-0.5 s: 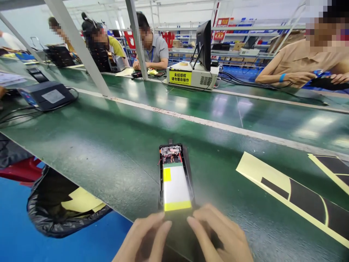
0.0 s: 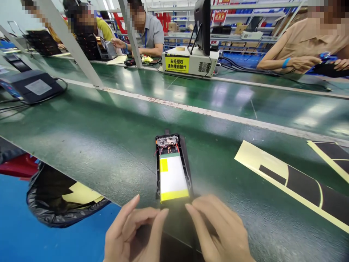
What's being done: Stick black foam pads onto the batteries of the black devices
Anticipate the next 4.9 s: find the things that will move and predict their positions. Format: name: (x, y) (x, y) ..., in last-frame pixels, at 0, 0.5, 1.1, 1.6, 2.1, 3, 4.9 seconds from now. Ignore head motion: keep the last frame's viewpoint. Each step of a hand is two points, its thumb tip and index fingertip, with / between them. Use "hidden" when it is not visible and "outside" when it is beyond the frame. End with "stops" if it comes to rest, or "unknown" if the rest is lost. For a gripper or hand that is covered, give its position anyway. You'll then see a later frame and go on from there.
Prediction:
black device with exposed battery: (172, 169) (172, 169) (173, 168) (170, 166) (164, 174) (170, 190) (158, 179)
left hand: (163, 209)/(136, 195) (164, 205)/(141, 195) (161, 203)/(146, 193) (136, 167)/(129, 162) (155, 148)/(147, 146) (163, 205)/(167, 174) unknown
right hand: (197, 204)/(192, 216) (196, 204)/(192, 213) (193, 199)/(193, 211) (201, 181)/(215, 201) (164, 186)/(177, 170) (167, 202)/(180, 178) (166, 174)/(161, 166)

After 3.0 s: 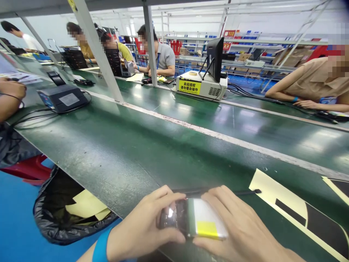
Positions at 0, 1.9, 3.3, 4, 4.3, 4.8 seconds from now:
black device with exposed battery: (192, 218) (179, 204) (180, 204) (182, 206) (183, 204) (183, 203)
right hand: (193, 234)/(203, 207) (189, 201)/(182, 190) (190, 200)/(186, 197) (190, 199)/(188, 199) stops

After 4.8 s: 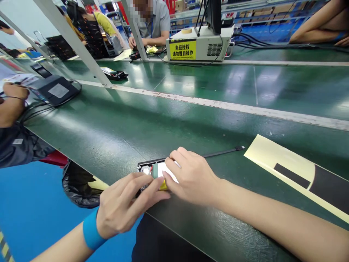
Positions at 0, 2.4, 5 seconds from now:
black device with exposed battery: (161, 175) (183, 158) (170, 157)
right hand: (164, 171)/(170, 172) (190, 179)/(185, 152) (190, 192)/(180, 166)

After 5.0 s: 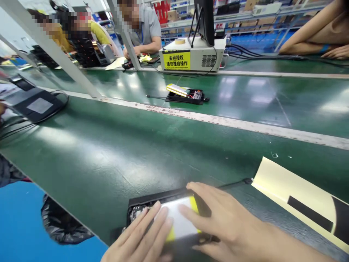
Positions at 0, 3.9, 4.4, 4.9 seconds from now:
black device with exposed battery: (169, 218) outside stops
black foam strip: (310, 213) (310, 213) (310, 213) (314, 206)
right hand: (195, 241)/(181, 209) outside (316, 225)/(325, 187) (312, 235)/(304, 184)

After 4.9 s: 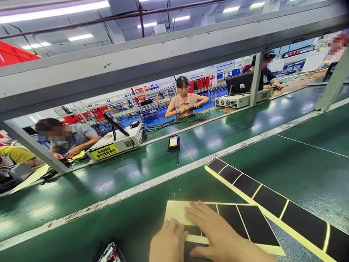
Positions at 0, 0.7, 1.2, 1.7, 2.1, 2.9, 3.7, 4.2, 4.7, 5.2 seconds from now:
black device with exposed battery: (111, 255) (111, 255) (111, 255) (111, 255) (111, 255) outside outside outside outside outside
black foam strip: (192, 230) outside outside outside outside outside hidden hidden hidden hidden
right hand: (190, 261)/(183, 216) outside/(175, 238) outside outside outside outside outside outside outside outside

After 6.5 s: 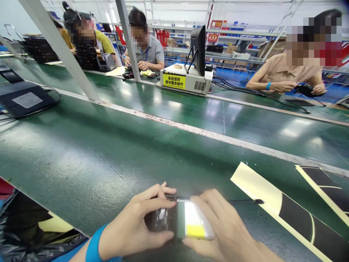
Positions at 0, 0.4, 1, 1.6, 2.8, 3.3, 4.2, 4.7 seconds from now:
black device with exposed battery: (183, 220) (178, 220) (172, 224) (174, 225) (179, 218) stops
left hand: (169, 232)/(179, 208) (159, 231)/(172, 205) (157, 234)/(167, 212) (154, 237)/(163, 217) (168, 254)/(178, 248) (157, 235)/(167, 240) (155, 252)/(170, 238) (164, 248)/(165, 234)
right hand: (187, 231)/(192, 209) (181, 237)/(187, 207) (174, 242)/(180, 205) (184, 221)/(183, 204) (185, 220)/(185, 208) (186, 220)/(187, 209) stops

